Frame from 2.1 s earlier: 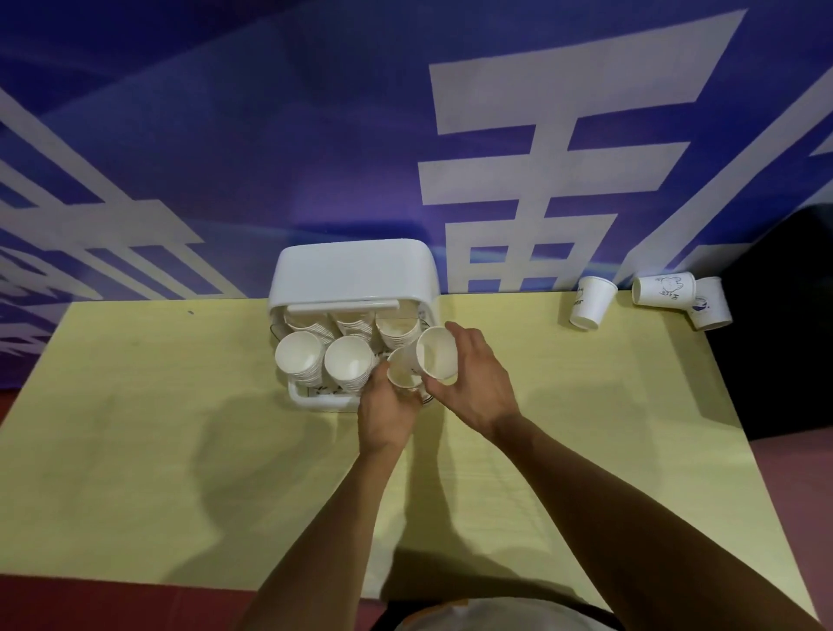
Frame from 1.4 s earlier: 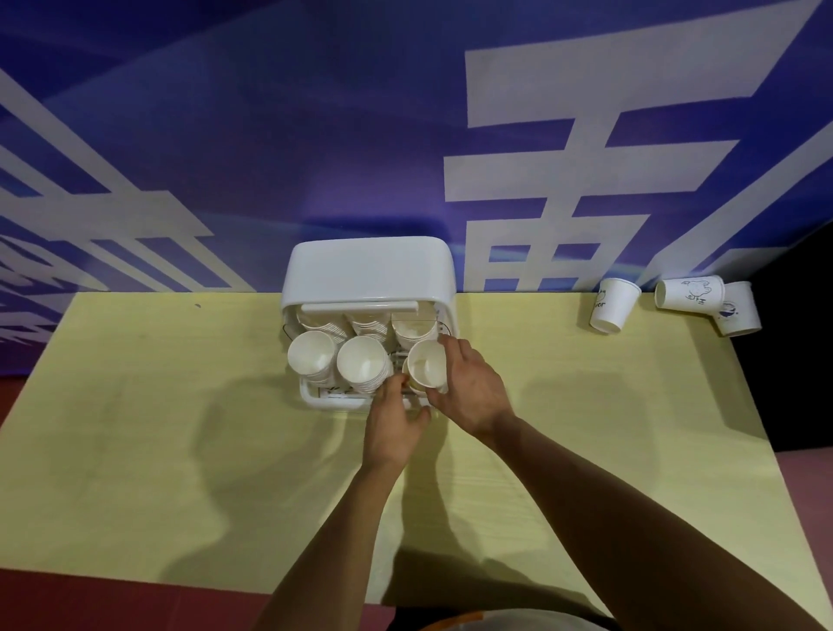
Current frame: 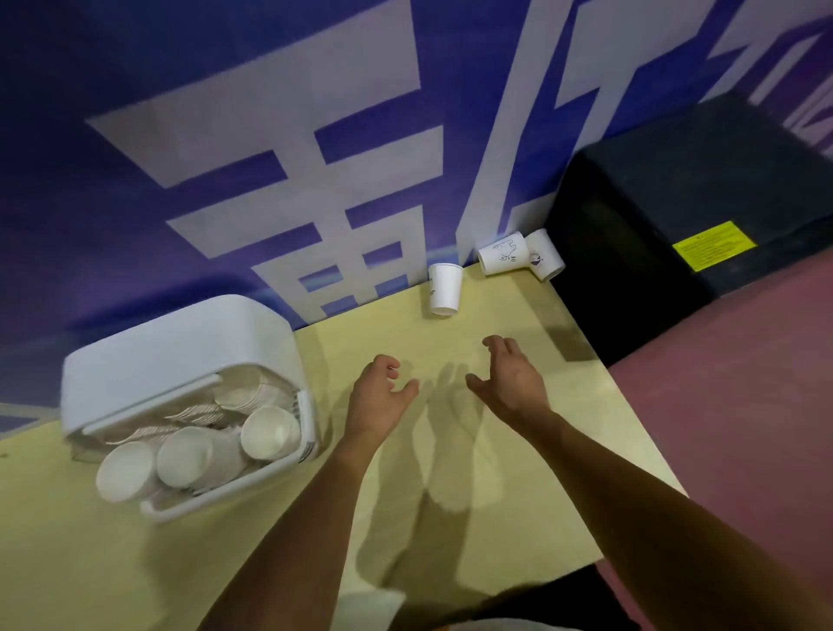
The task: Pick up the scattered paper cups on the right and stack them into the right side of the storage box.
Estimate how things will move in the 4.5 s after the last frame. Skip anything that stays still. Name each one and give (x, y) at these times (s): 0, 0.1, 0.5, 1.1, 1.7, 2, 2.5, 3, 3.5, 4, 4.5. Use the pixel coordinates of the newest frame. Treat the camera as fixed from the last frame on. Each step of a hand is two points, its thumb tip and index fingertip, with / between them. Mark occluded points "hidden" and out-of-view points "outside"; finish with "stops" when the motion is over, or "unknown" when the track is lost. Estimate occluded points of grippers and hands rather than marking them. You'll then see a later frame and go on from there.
white paper cup with small print: (445, 289) (445, 289) (445, 289) (446, 286) (440, 297) (432, 299) (413, 317) (329, 393) (253, 422) (246, 420) (250, 436)
white paper cup with cartoon drawing: (502, 254) (502, 254) (502, 254) (503, 250) (504, 246) (503, 247) (476, 272) (367, 353) (317, 388) (308, 391) (302, 401)
left hand: (418, 380)/(398, 369) (429, 366)/(409, 355) (449, 323)/(416, 302) (461, 297)/(428, 285) (453, 308)/(422, 291) (444, 312)/(413, 294) (429, 333)/(389, 308) (359, 413)/(310, 395) (287, 439)/(227, 433) (276, 442)/(225, 436) (277, 447)/(231, 440)
right hand: (469, 374)/(487, 341) (479, 363)/(496, 330) (492, 316)/(511, 297) (491, 251)/(488, 268) (494, 244)/(496, 259) (494, 244)/(497, 259) (463, 275)/(476, 285) (359, 383)/(381, 352) (309, 428)/(329, 376) (302, 429)/(320, 375) (297, 439)/(313, 384)

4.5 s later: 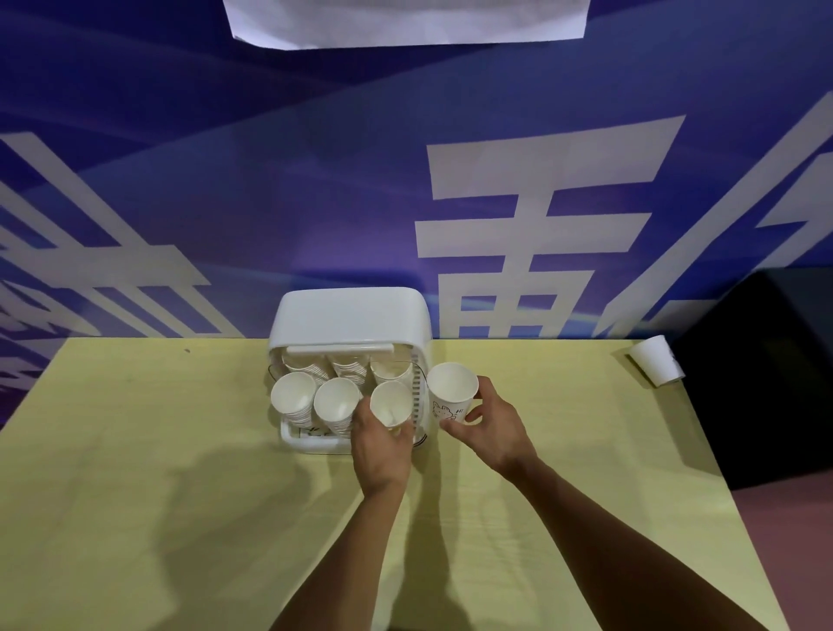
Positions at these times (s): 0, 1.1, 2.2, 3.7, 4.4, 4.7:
white paper cup with cartoon drawing: (452, 392) (391, 404) stops
white paper cup with dark logo: (657, 360) (657, 360) (657, 360) (549, 383) (402, 377) (393, 385)
left hand: (410, 423)/(375, 401) (388, 455)/(384, 446) (567, 424)/(558, 409) (514, 409)/(507, 397) (342, 416)/(335, 405) (332, 416)/(327, 413)
right hand: (441, 420)/(463, 382) (394, 424)/(412, 383) (620, 419)/(635, 401) (555, 387)/(570, 360) (394, 406)/(414, 361) (385, 410)/(405, 375)

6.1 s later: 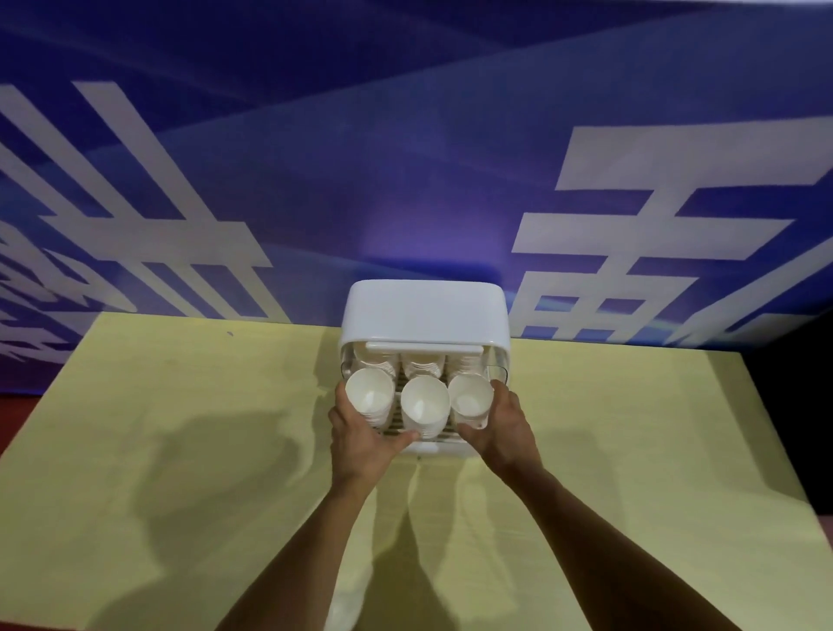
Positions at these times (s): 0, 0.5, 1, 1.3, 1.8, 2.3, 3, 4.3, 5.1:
clear box lid with white handle: (424, 349) (424, 349) (422, 364) (423, 383) (424, 386) (427, 351) (427, 351) (427, 351) (424, 358)
left hand: (421, 437)/(348, 382) (396, 429)/(332, 382) (381, 414)/(336, 367) (381, 428)/(332, 385) (392, 439)/(349, 381) (388, 424)/(351, 366) (391, 425)/(353, 378) (391, 405)/(344, 375) (403, 378)/(377, 350)
right hand: (452, 427)/(487, 384) (489, 400)/(516, 369) (489, 408)/(501, 380) (483, 424)/(502, 396) (487, 445)/(500, 429) (423, 443)/(449, 401) (407, 426)/(438, 378) (477, 389)/(492, 379) (462, 373)/(467, 352)

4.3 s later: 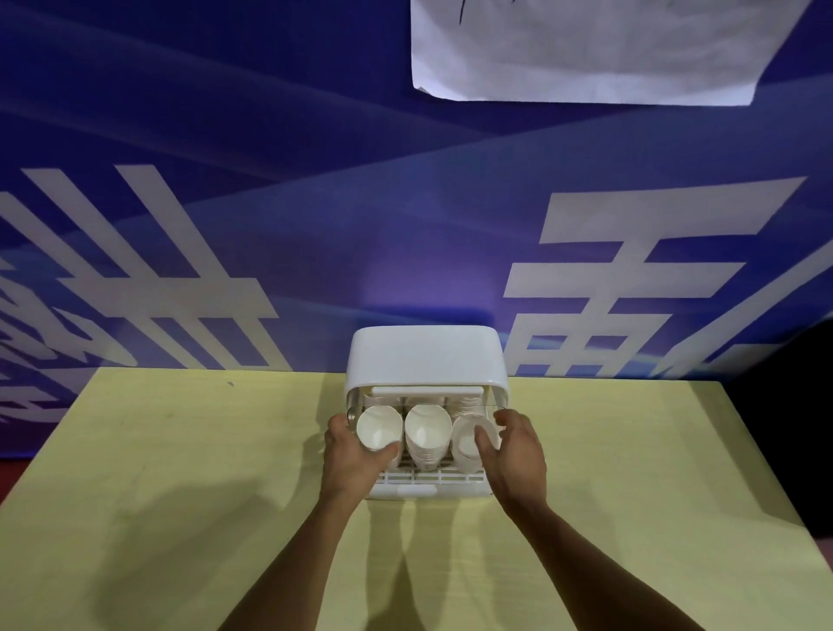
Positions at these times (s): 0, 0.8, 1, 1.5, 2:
clear box lid with white handle: (427, 392) (427, 400) (426, 415) (428, 442) (428, 451)
left hand: (398, 448)/(350, 421) (410, 420)/(384, 394) (407, 428)/(383, 415) (414, 469)/(405, 455) (414, 475)/(398, 440)
right hand: (479, 428)/(493, 418) (465, 413)/(469, 392) (465, 420)/(470, 409) (463, 464)/(469, 455) (461, 464)/(471, 437)

